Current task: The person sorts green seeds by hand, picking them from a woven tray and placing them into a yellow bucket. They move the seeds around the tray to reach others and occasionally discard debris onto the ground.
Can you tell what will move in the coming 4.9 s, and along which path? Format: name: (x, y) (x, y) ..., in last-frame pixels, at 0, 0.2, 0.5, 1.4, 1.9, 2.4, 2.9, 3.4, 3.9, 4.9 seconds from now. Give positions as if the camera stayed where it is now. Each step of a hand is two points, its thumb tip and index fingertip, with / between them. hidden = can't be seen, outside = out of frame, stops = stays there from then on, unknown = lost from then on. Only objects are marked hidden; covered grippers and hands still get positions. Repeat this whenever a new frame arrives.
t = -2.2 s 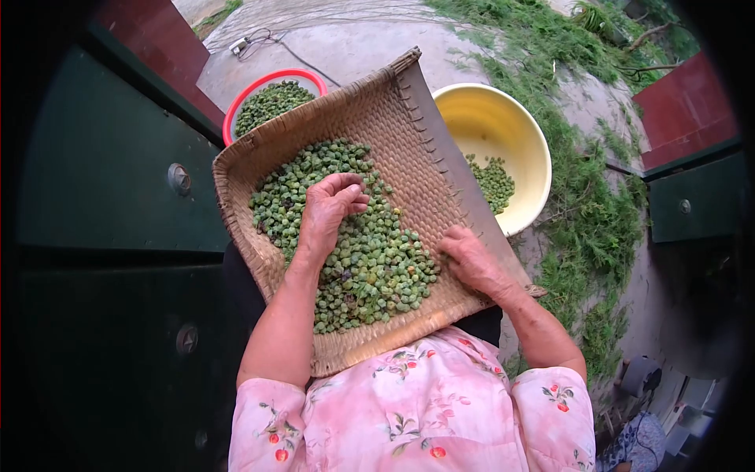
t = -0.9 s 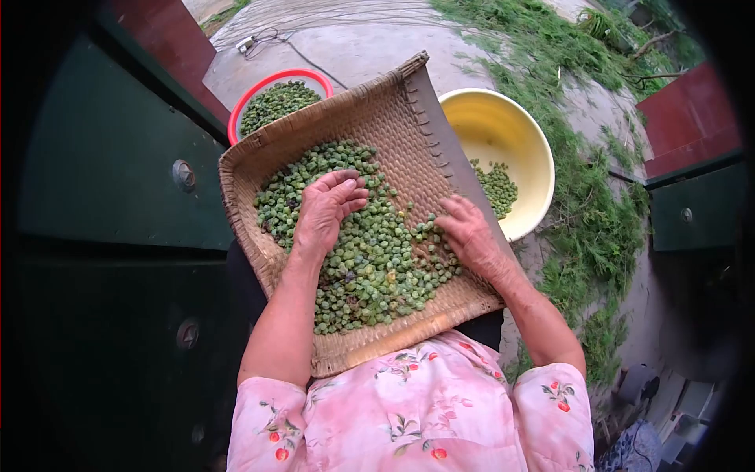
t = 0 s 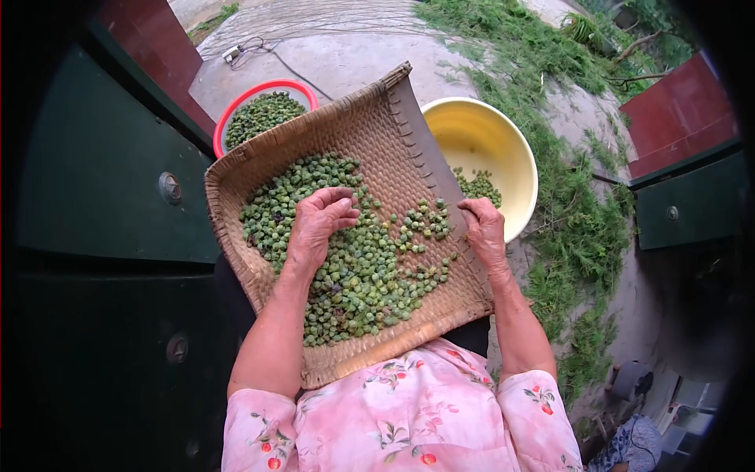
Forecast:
left hand: (348, 198)/(352, 193) (353, 202)/(356, 195) (357, 205)/(361, 198) (424, 230)/(426, 222) (420, 241)/(421, 241) (430, 247)/(430, 235) (431, 250)/(429, 225) (378, 201)/(379, 190) (411, 227)/(411, 213) (406, 224)/(411, 220)
right hand: (462, 211)/(459, 204) (455, 222)/(452, 216) (457, 228)/(450, 217) (454, 225)/(455, 222) (424, 248)/(426, 243) (537, 256)/(538, 252) (528, 238)/(527, 229) (462, 223)/(460, 217) (446, 233)/(447, 230) (494, 244)/(493, 240)

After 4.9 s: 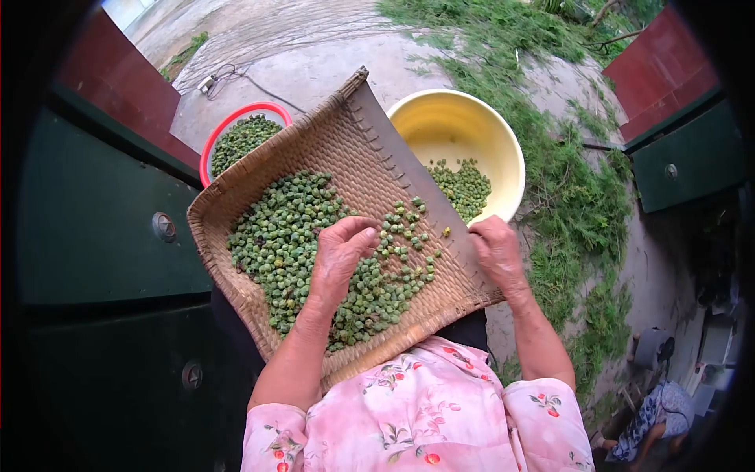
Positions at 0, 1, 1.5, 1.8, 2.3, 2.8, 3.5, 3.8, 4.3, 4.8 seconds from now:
left hand: (374, 232)/(380, 227) (413, 273)/(414, 265) (349, 220)/(354, 216) (334, 213)/(341, 208) (316, 206)/(322, 200) (305, 202)/(311, 196) (304, 202)/(310, 196) (297, 198)/(304, 193) (303, 203)/(309, 196) (305, 202)/(312, 197)
right hand: (475, 236)/(474, 232) (485, 239)/(486, 237) (468, 228)/(461, 218) (423, 227)/(417, 215) (429, 202)/(429, 197) (503, 231)/(509, 229) (474, 214)/(473, 218) (520, 249)/(519, 246) (414, 209)/(413, 191) (383, 237)/(387, 216)

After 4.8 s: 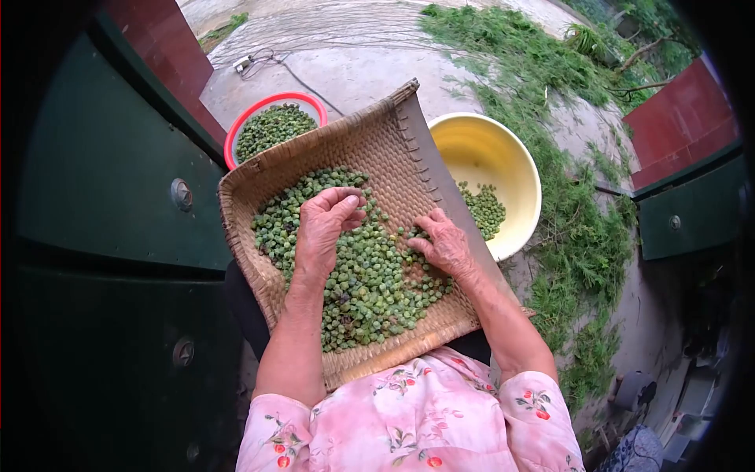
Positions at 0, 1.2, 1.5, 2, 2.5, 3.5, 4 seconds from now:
handful of green seeds: (425, 240) (485, 219) hidden hidden hidden hidden hidden
right hand: (412, 244)/(419, 225) (480, 223)/(479, 211) (441, 288)/(435, 260) (449, 297)/(441, 290) (452, 216)/(454, 200) (435, 237)/(432, 225) (445, 223)/(448, 220)

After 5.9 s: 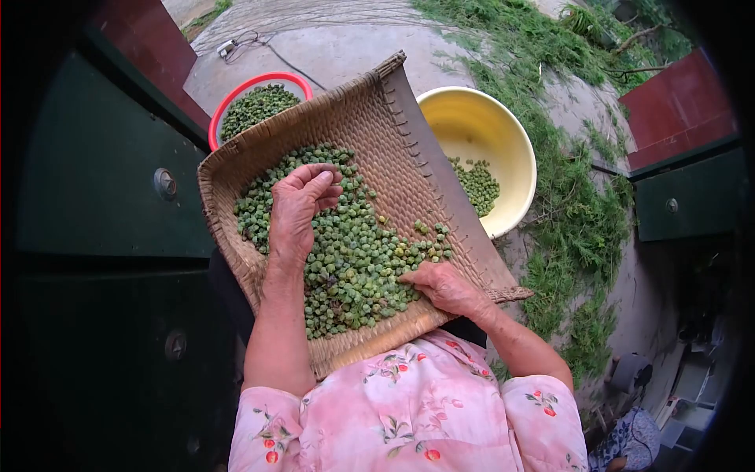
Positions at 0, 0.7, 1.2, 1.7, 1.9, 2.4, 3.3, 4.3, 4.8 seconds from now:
handful of green seeds: (429, 244) (415, 243) (432, 234) (420, 246) hidden hidden hidden (473, 171) hidden
right hand: (419, 280)/(406, 274) (400, 259)/(390, 244) (449, 237)/(446, 213) (417, 273)/(410, 237) (416, 279)/(404, 247) (421, 249)/(415, 238) (428, 227)/(423, 214) (474, 180)/(473, 171) (405, 213)/(397, 194)

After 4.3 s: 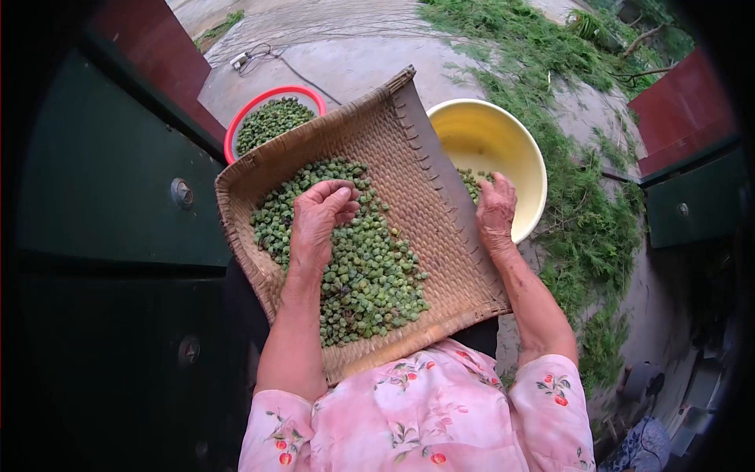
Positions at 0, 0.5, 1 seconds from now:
right hand: (483, 192)/(482, 183) (417, 225)/(408, 207) (421, 217)/(410, 199)

